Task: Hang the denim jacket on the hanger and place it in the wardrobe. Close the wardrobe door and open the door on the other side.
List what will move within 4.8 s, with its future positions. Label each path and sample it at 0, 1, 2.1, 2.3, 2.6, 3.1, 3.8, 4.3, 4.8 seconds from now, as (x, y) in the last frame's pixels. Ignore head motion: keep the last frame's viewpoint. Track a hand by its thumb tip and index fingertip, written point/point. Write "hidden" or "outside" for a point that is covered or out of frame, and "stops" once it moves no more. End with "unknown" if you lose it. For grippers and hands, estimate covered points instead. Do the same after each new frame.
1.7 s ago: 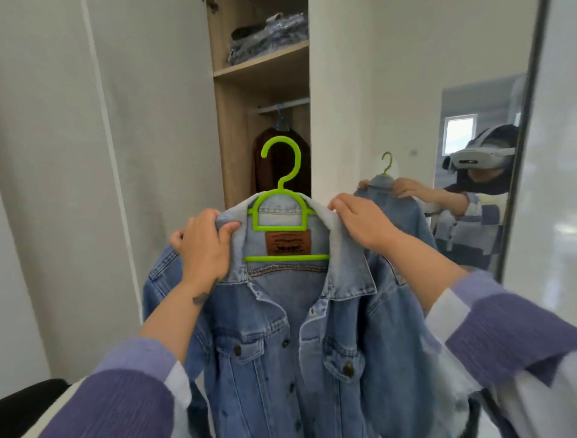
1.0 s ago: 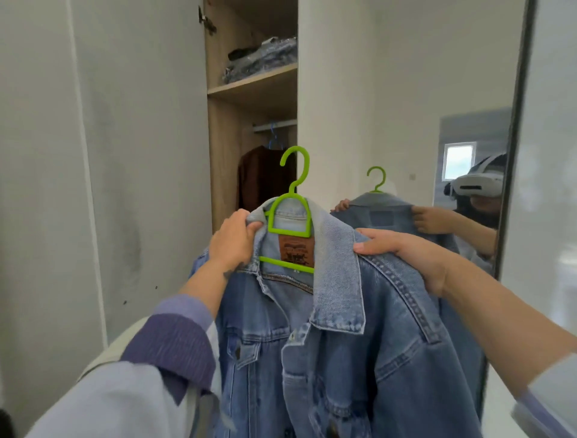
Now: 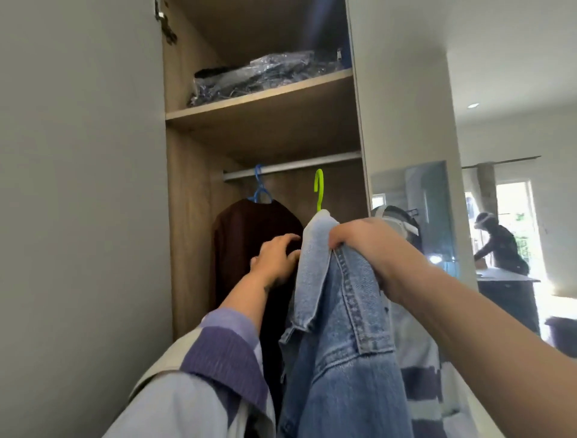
blue denim jacket: (343, 343) (304, 275) (331, 309) (331, 309) (331, 309) (331, 309) (331, 309) (331, 309) hidden
green plastic hanger: (319, 192) (309, 170) (308, 168) (308, 168) (308, 168) (308, 168) (308, 168) hidden hidden
white left wardrobe door: (81, 208) (81, 208) (81, 208) (81, 208) (81, 208) (38, 304) (109, 336) (206, 328) (254, 319)
left hand: (300, 253)/(299, 243) (242, 213)/(238, 217) (219, 279)/(198, 252) (187, 341)/(158, 308) outside outside outside outside/(341, 421) outside/(370, 371)
right hand: (326, 249)/(323, 248) (293, 204)/(301, 207) (262, 267)/(304, 234) (242, 325)/(280, 274) (137, 427)/(198, 318) outside outside/(140, 350) (416, 372)/(411, 312) (422, 393)/(414, 329)

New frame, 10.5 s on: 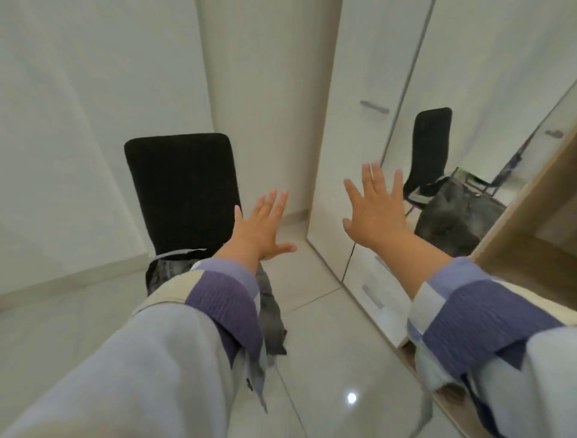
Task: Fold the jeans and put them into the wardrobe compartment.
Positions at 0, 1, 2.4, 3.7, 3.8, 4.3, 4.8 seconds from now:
dark grey jeans: (266, 312) (266, 312) (198, 263) (431, 150) (441, 140) (433, 136) (391, 134)
left hand: (298, 245)/(284, 187) (157, 307)/(124, 300) (175, 291)/(159, 306) unknown
right hand: (342, 212)/(347, 173) (178, 275)/(168, 259) (190, 244)/(196, 221) (470, 48)/(465, 44) (486, 33)/(474, 33) (484, 53)/(494, 19) (446, 42)/(471, 8)

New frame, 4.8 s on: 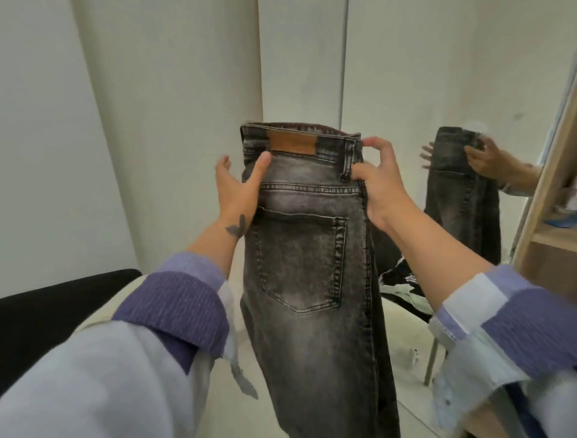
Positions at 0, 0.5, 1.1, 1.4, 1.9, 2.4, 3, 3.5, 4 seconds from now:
dark grey jeans: (311, 280) (255, 325) (182, 378) (129, 368) (57, 331) (89, 399) outside outside outside
left hand: (269, 155)/(237, 159) (190, 148)/(177, 167) (53, 145)/(36, 177) outside outside (41, 311)/(34, 309) outside outside outside
right hand: (345, 176)/(359, 144) (280, 166)/(275, 153) (194, 157)/(179, 148) (144, 165)/(127, 156) (101, 216)/(91, 204) (121, 294)/(115, 279) (170, 422)/(154, 408) outside outside

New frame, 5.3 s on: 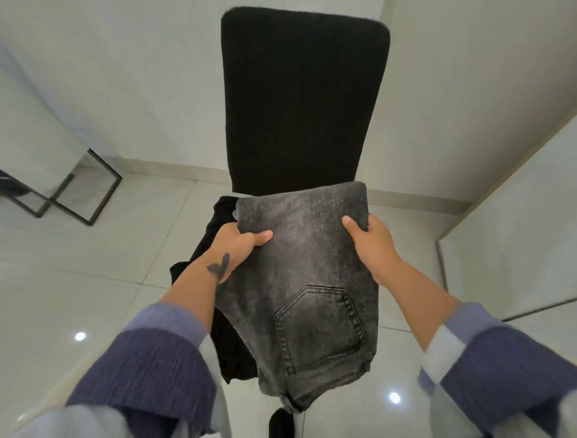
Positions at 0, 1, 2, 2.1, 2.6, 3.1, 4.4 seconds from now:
dark grey jeans: (305, 284) (281, 267) (268, 275) (268, 276) (289, 252) (559, 258) hidden
left hand: (274, 228)/(261, 227) (252, 249)/(233, 243) (255, 274)/(225, 277) (247, 266)/(233, 279) (261, 238)/(248, 243) (495, 192)/(450, 219) unknown
right hand: (346, 212)/(349, 212) (325, 252)/(335, 247) (301, 274)/(325, 275) (304, 269)/(323, 278) (335, 250)/(342, 260) outside unknown

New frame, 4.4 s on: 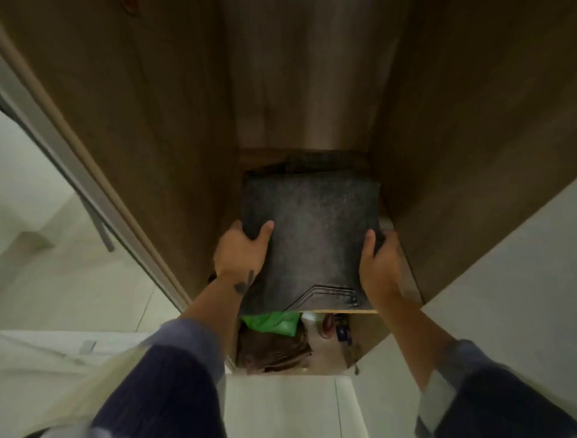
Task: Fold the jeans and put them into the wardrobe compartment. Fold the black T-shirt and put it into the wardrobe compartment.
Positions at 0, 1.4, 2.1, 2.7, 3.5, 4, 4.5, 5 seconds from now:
dark grey jeans: (311, 235) (311, 179) (309, 176) (309, 176) hidden hidden hidden hidden
left hand: (269, 218)/(253, 227) (307, 182)/(292, 162) (287, 232)/(279, 207) outside/(64, 412) unknown
right hand: (372, 230)/(377, 232) (329, 181)/(336, 166) (318, 230)/(327, 212) outside/(189, 338) unknown

